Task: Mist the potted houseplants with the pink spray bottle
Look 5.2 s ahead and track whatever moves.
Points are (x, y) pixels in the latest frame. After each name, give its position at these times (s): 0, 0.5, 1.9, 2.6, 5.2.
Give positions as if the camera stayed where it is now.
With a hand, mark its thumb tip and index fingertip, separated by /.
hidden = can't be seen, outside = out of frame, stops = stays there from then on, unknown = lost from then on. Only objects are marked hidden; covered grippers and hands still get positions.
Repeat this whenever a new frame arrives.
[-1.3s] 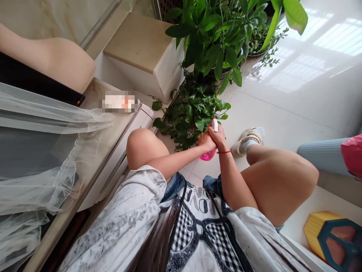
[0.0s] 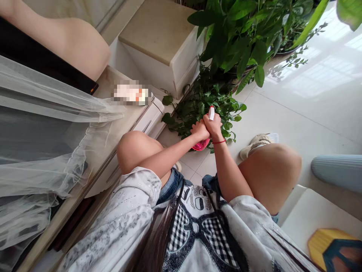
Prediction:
pink spray bottle: (203, 136) (198, 135) (190, 143) (175, 125) (180, 119)
left hand: (213, 133)/(208, 124) (206, 133)/(201, 125) (196, 134)/(200, 129) (186, 119)/(189, 119) (192, 112)/(193, 111)

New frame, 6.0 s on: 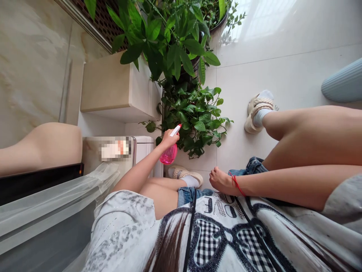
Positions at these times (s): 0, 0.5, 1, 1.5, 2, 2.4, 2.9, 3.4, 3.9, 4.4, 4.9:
pink spray bottle: (169, 149) (176, 153) (192, 159) (207, 153) (219, 156) (224, 149) (224, 149) (207, 147) (197, 141) (196, 138) (198, 140)
left hand: (177, 139)/(178, 138) (183, 143)/(185, 141) (194, 145)/(197, 143) (206, 139)/(206, 135) (220, 141)/(222, 140) (223, 134)/(222, 132) (226, 130)/(228, 130) (200, 132)/(203, 130) (186, 128)/(188, 126) (183, 129)/(184, 126) (186, 131)/(186, 128)
right hand: (213, 180)/(214, 181) (214, 181)/(214, 180) (216, 183)/(216, 181) (222, 189)/(222, 188) (225, 190)/(224, 187) (219, 187)/(219, 187) (222, 187)/(221, 187) stops

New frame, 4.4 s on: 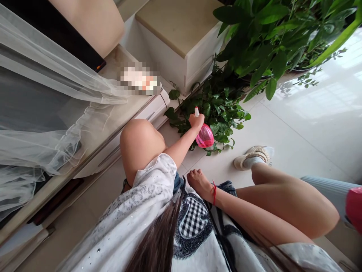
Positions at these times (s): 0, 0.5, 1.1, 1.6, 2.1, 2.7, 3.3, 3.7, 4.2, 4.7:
pink spray bottle: (203, 133) (202, 136) (200, 140) (196, 147) (195, 150) (195, 159) (193, 171) (194, 172) (200, 168) (201, 152)
left hand: (201, 118)/(203, 117) (200, 122)/(202, 120) (198, 127)/(199, 125) (196, 135)/(198, 133) (192, 137)/(194, 134) (197, 146)/(197, 143) (199, 161)/(200, 159) (201, 165)/(204, 163) (209, 160)/(211, 160) (212, 139)/(214, 138)
right hand: (192, 178)/(191, 179) (192, 178)/(191, 179) (192, 180)/(191, 180) (192, 181)/(192, 180) (193, 184)/(192, 182) (193, 183)/(192, 182) (194, 183)/(193, 182) (194, 184)/(193, 184) (194, 184)/(192, 184) (211, 169)/(210, 173)

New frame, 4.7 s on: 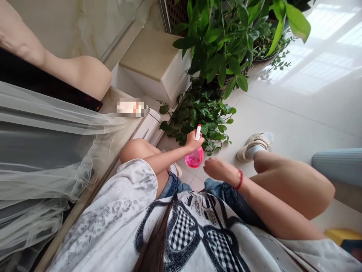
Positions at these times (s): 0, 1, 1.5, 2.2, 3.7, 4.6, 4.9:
pink spray bottle: (195, 153) (203, 132) (195, 129) (195, 131) (196, 129) (194, 143) (195, 143)
left hand: (201, 139)/(203, 137) (207, 116)/(208, 116) (200, 116)/(201, 114) (198, 118)/(199, 116) (202, 114)/(204, 112) (204, 132)/(206, 130) (205, 133)/(208, 131)
right hand: (207, 166)/(208, 170) (198, 127)/(201, 115) (190, 134)/(197, 129) (190, 135)/(197, 130) (191, 132)/(198, 128) (190, 146)/(197, 141) (191, 145)/(198, 141)

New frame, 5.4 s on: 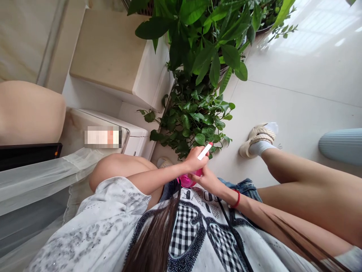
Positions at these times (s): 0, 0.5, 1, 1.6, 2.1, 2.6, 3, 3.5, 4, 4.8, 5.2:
pink spray bottle: (192, 172) (190, 176) (188, 184) (185, 188) (189, 192) (192, 195) (192, 193) (187, 184) (179, 174) (178, 171) (177, 167)
left hand: (204, 159)/(208, 158) (201, 161)/(204, 160) (201, 171)/(205, 170) (198, 175)/(202, 174) (196, 178)/(198, 175) (194, 176)/(195, 175) (191, 174)/(191, 172) (187, 167)/(186, 164) (180, 154)/(179, 151) (181, 149)/(181, 153) (177, 143)/(179, 149)
right hand: (189, 174)/(193, 161) (187, 179)/(191, 162) (187, 187)/(187, 172) (186, 192)/(186, 181) (188, 196)/(187, 181) unknown

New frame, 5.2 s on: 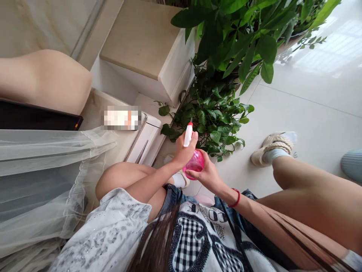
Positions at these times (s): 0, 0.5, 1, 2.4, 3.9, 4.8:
pink spray bottle: (193, 158) (194, 153) (195, 149) (199, 178) (197, 175) (199, 179)
left hand: (197, 132)/(197, 139) (197, 129)/(198, 129) (197, 124)/(199, 127) (196, 155)/(195, 160) (189, 155)/(188, 158) (207, 165)/(209, 163)
right hand: (186, 169)/(194, 151) (187, 165)/(197, 146) (187, 161)/(196, 142) (194, 188)/(199, 173) (191, 185)/(196, 170) (193, 182)/(199, 168)

